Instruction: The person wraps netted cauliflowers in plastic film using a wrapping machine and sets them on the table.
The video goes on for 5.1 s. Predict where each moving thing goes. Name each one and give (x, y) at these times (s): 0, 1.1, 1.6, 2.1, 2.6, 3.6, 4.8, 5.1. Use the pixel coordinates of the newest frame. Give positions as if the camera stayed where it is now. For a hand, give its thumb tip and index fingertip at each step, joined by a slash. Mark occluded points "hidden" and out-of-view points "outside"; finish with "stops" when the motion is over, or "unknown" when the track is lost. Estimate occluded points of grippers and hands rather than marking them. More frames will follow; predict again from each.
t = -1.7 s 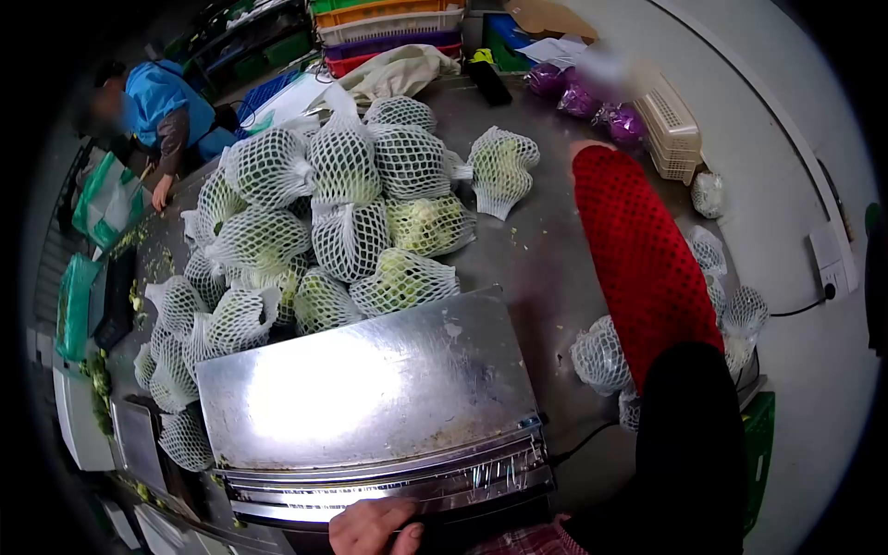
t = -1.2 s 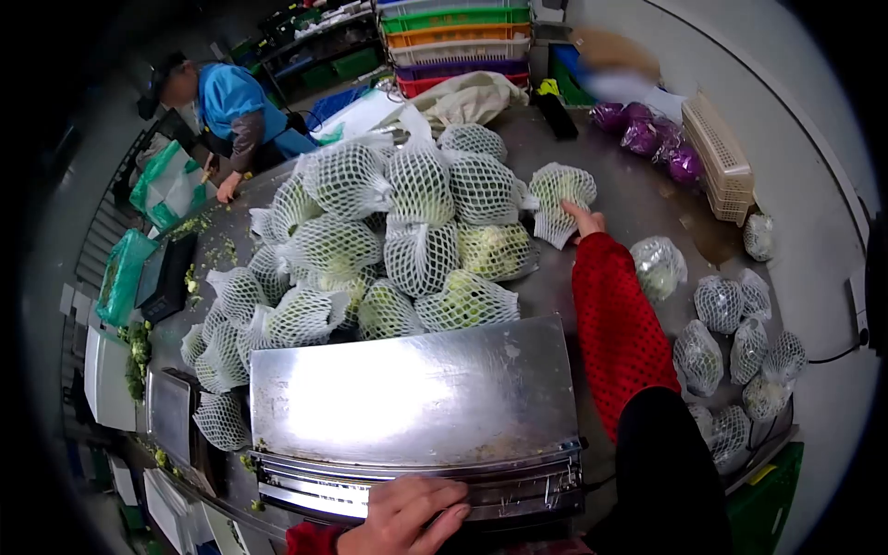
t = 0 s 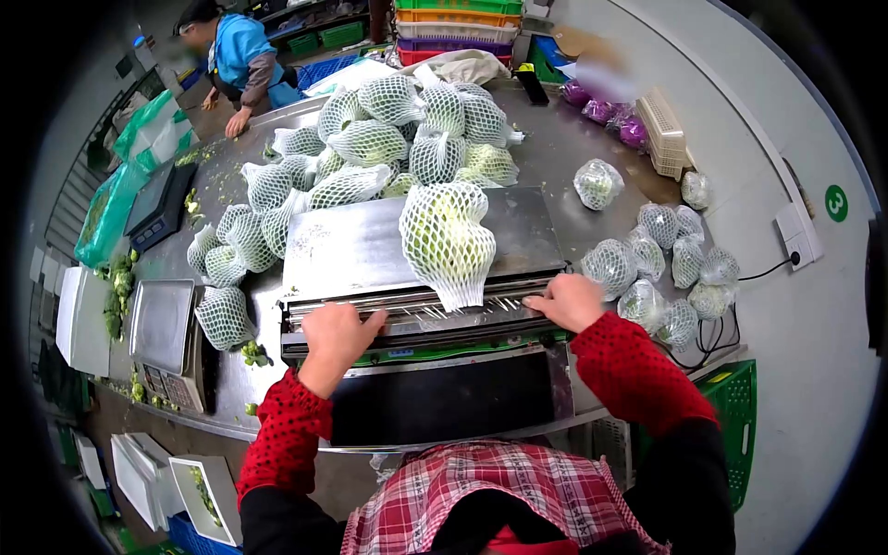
cauliflower in white foam net: (447, 241) (437, 243) (440, 377) (459, 455) (465, 469) (680, 274) stops
cauliflower in white foam net: (475, 179) (475, 179) (475, 179) (475, 179) (475, 179) (460, 188) (439, 235) (439, 235)
clear plastic film: (451, 311) (404, 271) (494, 375) hidden hidden (443, 296) (441, 319) (468, 335)
left hand: (379, 312)/(344, 328) (415, 265)/(404, 213) (386, 423)/(394, 403) (409, 456)/(414, 471) (490, 475)/(501, 459) (501, 346)/(493, 334) (357, 319)/(333, 334) (367, 346)/(362, 374)
right hand: (531, 302)/(556, 308) (486, 226)/(466, 197) (524, 388)/(509, 386) (518, 443)/(512, 445) (488, 464)/(480, 438) (462, 188)/(460, 170) (538, 297)/(561, 306) (583, 312)/(585, 330)

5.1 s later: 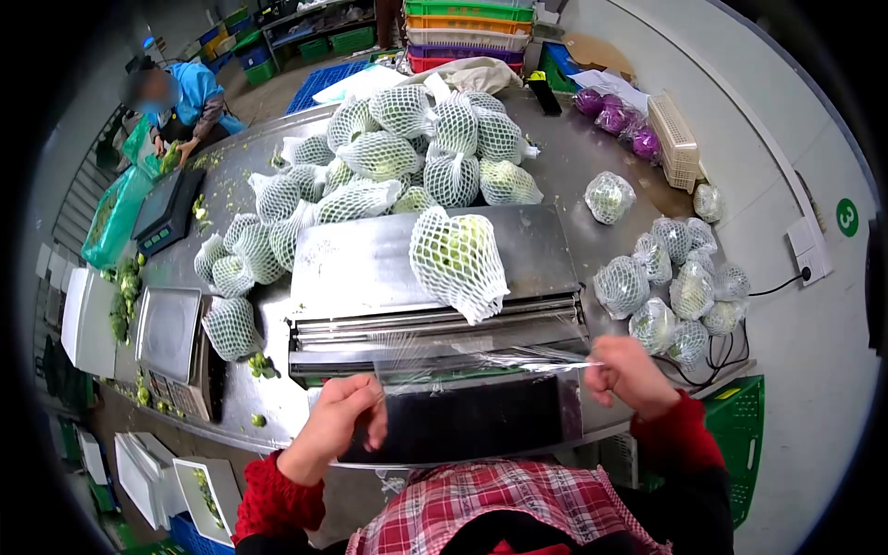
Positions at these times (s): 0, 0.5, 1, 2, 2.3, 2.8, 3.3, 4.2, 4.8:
cauliflower in white foam net: (457, 259) (455, 251) (464, 379) (455, 499) (484, 502) (676, 285) (649, 212) stops
cauliflower in white foam net: (401, 110) (401, 110) (401, 110) (401, 110) (401, 110) (401, 110) (401, 100) (432, 250) (432, 250)
clear plastic film: (479, 361) (451, 321) (395, 386) (440, 339) (440, 339) (440, 339) (440, 339) (454, 339) (435, 267)
left hand: (376, 374)/(371, 402) (400, 262)/(420, 226) (433, 416)/(425, 371) (478, 468)/(473, 458) (468, 504)/(489, 473) (509, 390)/(508, 374) (454, 352)/(449, 334) (360, 339)/(337, 353) (365, 219)/(368, 227)
right hand: (597, 341)/(598, 359) (490, 237)/(477, 229) (517, 382)/(499, 361) (458, 476)/(449, 462) (541, 468)/(511, 456) (696, 272)/(696, 264) (387, 120)/(399, 84) (545, 322)/(572, 327) (496, 200)/(484, 202)

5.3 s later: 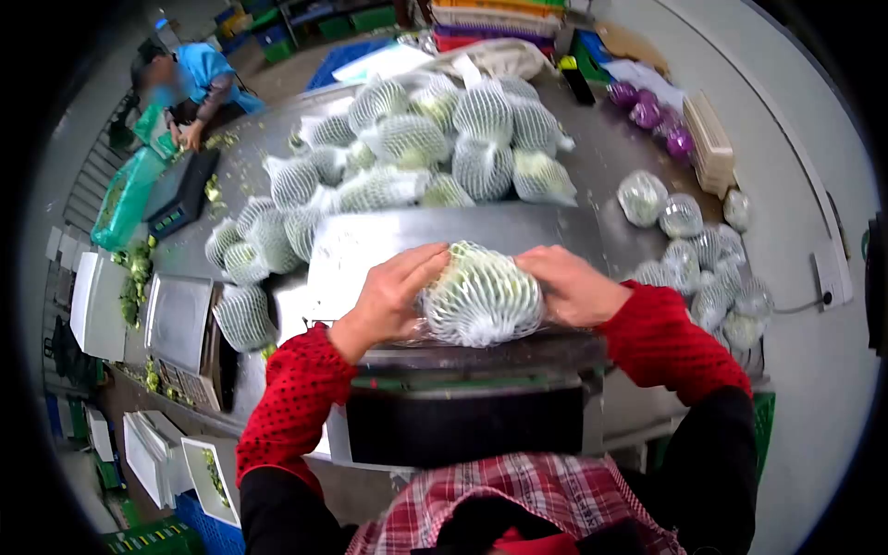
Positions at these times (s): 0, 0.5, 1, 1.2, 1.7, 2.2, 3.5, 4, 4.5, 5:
cauliflower in white foam net: (479, 293) (481, 416) (472, 472) (467, 497) (553, 473) (725, 270) (716, 247) stops
cauliflower in white foam net: (379, 190) (379, 190) (379, 190) (379, 190) (379, 190) (386, 188) (453, 221) (474, 277) (474, 277) (477, 262)
clear plastic film: (472, 350) (558, 397) (478, 350) (478, 350) (478, 350) (478, 350) (478, 350) (482, 345) (494, 354) (476, 328)
left hand: (430, 307)/(446, 258) (410, 465)/(429, 464) (469, 476)/(461, 481) (499, 489)/(490, 477) (547, 509)/(554, 435) (434, 200)/(411, 160) (458, 265)/(443, 235) (382, 347)/(349, 355) (308, 348)/(346, 347) (435, 271)/(451, 222)
right hand: (536, 301)/(507, 264) (566, 430)/(545, 436) (497, 471)/(492, 461) (476, 485)/(467, 463) (607, 488)/(580, 443) (741, 269)/(750, 277) (475, 233)/(482, 212) (588, 335)/(606, 338) (681, 294)/(667, 317) (534, 263)/(510, 230)

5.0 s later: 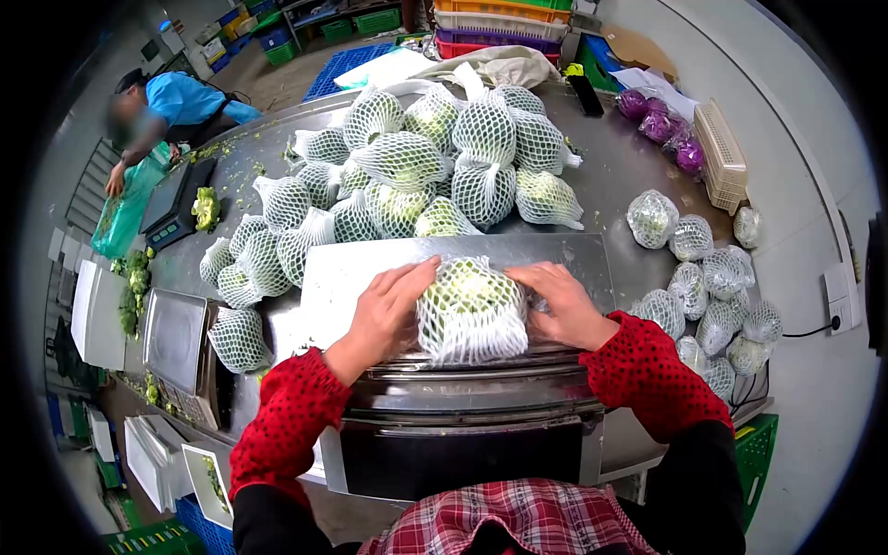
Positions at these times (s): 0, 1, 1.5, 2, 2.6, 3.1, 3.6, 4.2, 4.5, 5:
cauliflower in white foam net: (472, 309) (479, 505) outside (645, 417) (700, 379) (729, 356) stops
cauliflower in white foam net: (484, 132) (484, 132) (484, 132) (484, 132) (484, 132) (471, 137) (462, 179) (459, 300) stops
clear plastic film: (472, 369) (467, 385) (467, 385) (467, 385) (467, 385) (467, 385) (467, 385) (467, 385) (474, 379) (470, 392)
left hand: (427, 316)/(442, 268) (420, 521)/(425, 514) outside (557, 527)/(580, 479) (523, 422)/(520, 386) (441, 212)/(417, 195) (460, 175)/(429, 162) (427, 357)/(385, 318) (389, 386)/(363, 396) (366, 392)/(377, 383)
right hand: (535, 306)/(509, 273) (545, 499)/(547, 503) (481, 524)/(473, 502) (695, 433)/(671, 402) (534, 142)/(549, 131) (478, 155)/(487, 123) (485, 165)/(490, 167) (522, 311)/(530, 267) (568, 383)/(583, 389) (586, 379)/(576, 374)

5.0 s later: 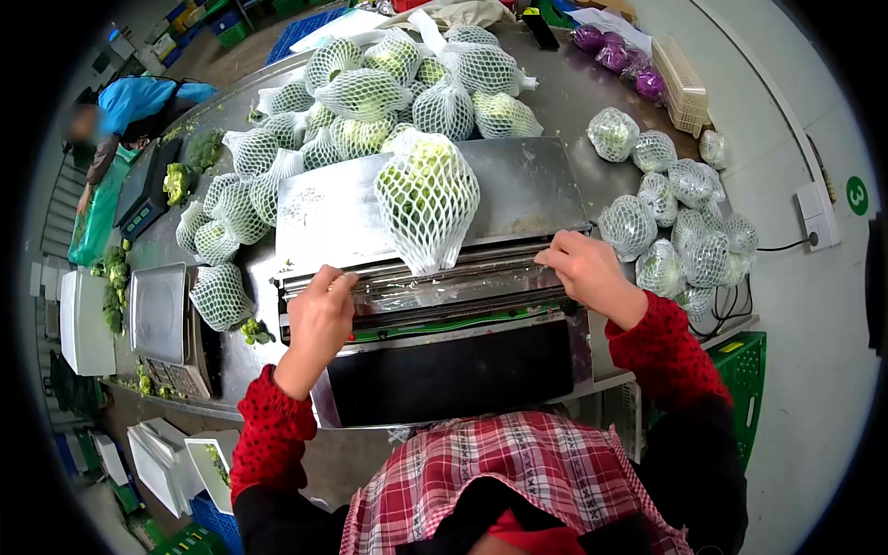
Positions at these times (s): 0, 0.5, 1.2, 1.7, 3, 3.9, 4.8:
cauliflower in white foam net: (427, 197) (427, 197) (427, 197) (427, 197) (449, 372) (530, 475) (725, 203)
clear plastic film: (447, 287) (452, 290) (448, 282) (438, 274) (528, 340) (463, 284) (463, 284)
left hand: (344, 297)/(353, 285) (363, 309)/(369, 299) (338, 288)/(346, 284) (215, 278)/(223, 284) (374, 400)/(391, 407) (535, 451)/(549, 414) (536, 320)/(536, 293)
right hand: (561, 261)/(550, 255) (553, 272)/(544, 272) (566, 262)/(550, 254) (636, 213)/(622, 210) (537, 371)/(525, 360) (517, 404)/(501, 394) (738, 185)/(753, 189)

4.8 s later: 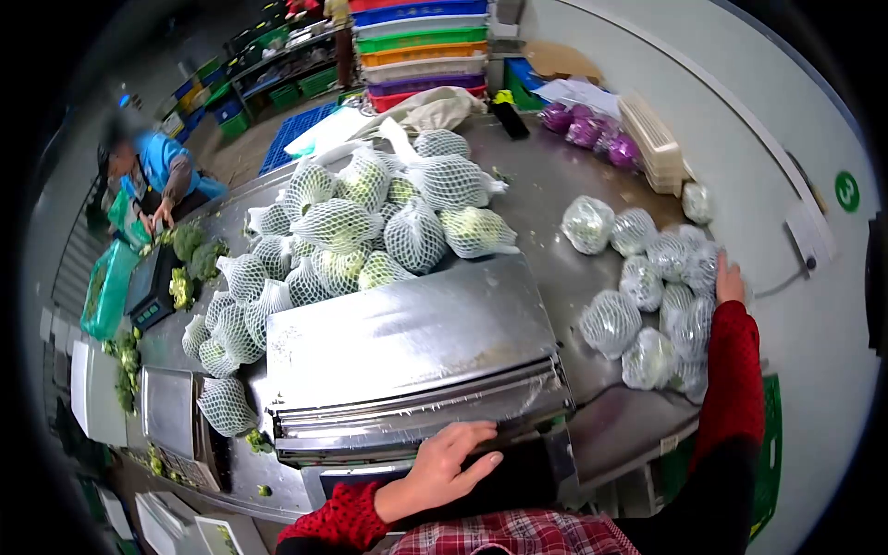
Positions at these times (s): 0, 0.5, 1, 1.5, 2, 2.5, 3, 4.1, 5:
cauliflower in white foam net: (413, 237) (406, 240) (383, 273) (399, 358) (399, 358) (394, 350) (415, 505) (452, 540) outside
clear plastic film: (430, 415) (430, 415) (430, 415) (431, 419) (394, 463) (412, 404) (485, 474) (372, 454) (372, 454)
left hand: (493, 456)/(491, 433) (395, 263)/(369, 243) (375, 301)/(356, 244) (331, 423)/(310, 427) (241, 465)/(276, 478) (362, 363)/(378, 331) (389, 530)/(394, 501) (409, 553)/(407, 545) outside
right hand: (720, 248)/(737, 245) (415, 257)/(406, 207) (411, 293)/(377, 264) (528, 390)/(553, 390) (574, 387)/(551, 411) (456, 342)/(429, 312) (489, 498)/(478, 491) (544, 506)/(546, 511) outside

